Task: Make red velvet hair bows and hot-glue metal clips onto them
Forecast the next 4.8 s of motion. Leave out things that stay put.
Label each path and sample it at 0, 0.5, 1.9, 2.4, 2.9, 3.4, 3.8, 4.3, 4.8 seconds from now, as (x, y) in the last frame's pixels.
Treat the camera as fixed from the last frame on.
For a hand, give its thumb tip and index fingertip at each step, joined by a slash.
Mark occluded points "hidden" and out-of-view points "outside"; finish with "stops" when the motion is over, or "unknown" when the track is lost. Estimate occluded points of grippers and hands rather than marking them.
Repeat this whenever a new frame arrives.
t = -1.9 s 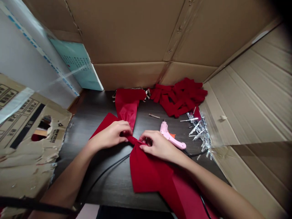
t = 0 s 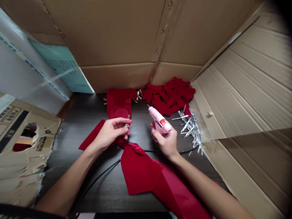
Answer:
pink hot glue gun: (160, 120) (155, 135) (153, 143) stops
metal hair clip: (128, 123) (128, 128) (133, 133) (132, 133) (132, 133) (132, 133) stops
left hand: (131, 129)/(132, 123) (133, 134)/(134, 131) (137, 141)/(136, 124) (137, 142)/(136, 124) (138, 142)/(136, 125) (138, 142)/(136, 125) stops
right hand: (152, 129)/(153, 124) (151, 144)/(150, 139) (149, 151)/(149, 151) (150, 151)/(149, 151) (150, 151)/(149, 151) (150, 151)/(149, 151) (150, 152)/(149, 153) stops

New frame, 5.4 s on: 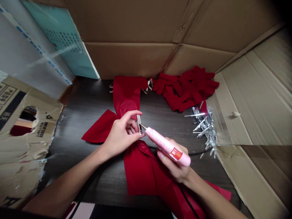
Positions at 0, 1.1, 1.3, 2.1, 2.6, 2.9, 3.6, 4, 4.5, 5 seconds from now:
red velvet bow: (131, 137) (131, 137) (131, 137) (131, 137) (131, 137) (131, 137) (131, 137) (127, 140) (128, 137) (141, 134)
pink hot glue gun: (167, 145) (166, 147) (166, 148) (165, 149) (174, 119) (166, 126) (172, 127) stops
metal hair clip: (139, 124) (137, 122) (136, 121) (135, 120) (136, 120) (143, 129) (157, 145) (158, 137) (151, 139) (161, 136)
left hand: (144, 134)/(142, 116) (139, 132)/(140, 113) (139, 132)/(139, 112) (138, 130)/(138, 110) (143, 132)/(139, 109) (147, 140)/(148, 115) (164, 163)/(164, 130) (125, 139)/(121, 135) (130, 142)/(127, 142) (143, 137)/(141, 137)
right hand: (159, 152)/(159, 154) (159, 154)/(160, 156) (159, 154)/(160, 157) (158, 155)/(160, 159) (173, 126)/(173, 123) (170, 131)/(169, 122) (159, 149)/(152, 147) (158, 140)/(157, 144) (151, 142)/(150, 144) (161, 140)/(159, 142)

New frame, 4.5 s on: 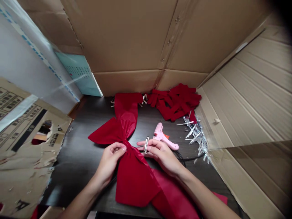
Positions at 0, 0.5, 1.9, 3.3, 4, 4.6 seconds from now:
red velvet bow: (126, 144) (136, 140) (144, 151) stops
metal hair clip: (146, 145) (154, 141) (147, 149) (148, 151) (147, 155) (147, 152)
left hand: (129, 148)/(126, 148) (139, 143)/(137, 143) (149, 156)/(140, 147) (147, 151)/(148, 148) (149, 153)/(152, 152) (148, 153)/(151, 150)
right hand: (145, 147)/(145, 149) (153, 144)/(152, 146) (150, 154)/(149, 156) (148, 163)/(144, 140) (146, 167)/(144, 147) (148, 171)/(145, 139)

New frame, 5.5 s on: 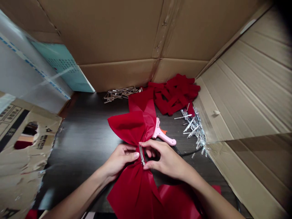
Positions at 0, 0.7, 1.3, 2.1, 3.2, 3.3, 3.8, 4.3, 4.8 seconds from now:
red velvet bow: (139, 155) (139, 157) (140, 157) (140, 157) (136, 149) (135, 149) (132, 147) (137, 144) (143, 150)
metal hair clip: (142, 155) (139, 156) (141, 158) (141, 158) (141, 148) (140, 148) hidden hidden hidden
left hand: (143, 155)/(148, 151) (144, 161)/(143, 156) (145, 161)/(144, 155) (146, 161)/(144, 155) (139, 150)/(139, 141) (139, 149)/(140, 140) (137, 143)/(134, 138) (139, 144)/(136, 140) (143, 154)/(142, 139)
right hand: (142, 168)/(139, 147) (141, 155)/(145, 152) (137, 153)/(141, 157) (138, 153)/(143, 158) (140, 159)/(136, 144) (140, 159)/(135, 145) (147, 144)/(140, 143) (139, 151)/(136, 146) (146, 159)/(143, 151)

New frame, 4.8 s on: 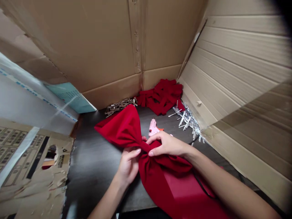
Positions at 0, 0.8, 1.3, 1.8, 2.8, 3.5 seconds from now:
red velvet bow: (144, 147) (144, 146) (144, 150) (143, 148) (145, 149) (115, 201)
left hand: (144, 150)/(142, 139) (145, 145)/(143, 143) (144, 146)/(144, 143) (145, 146)/(143, 147) (150, 149)/(148, 150) (115, 187)/(114, 192)
right hand: (148, 154)/(145, 149) (146, 150)/(145, 147) (142, 151)/(146, 152) (143, 151)/(145, 151) (143, 151)/(149, 148) (145, 176)/(146, 176)

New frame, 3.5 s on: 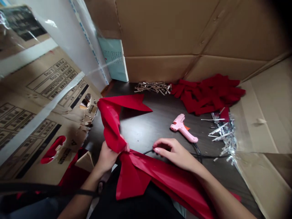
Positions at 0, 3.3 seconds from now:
right hand: (154, 150)/(153, 151) (164, 139)/(162, 141)

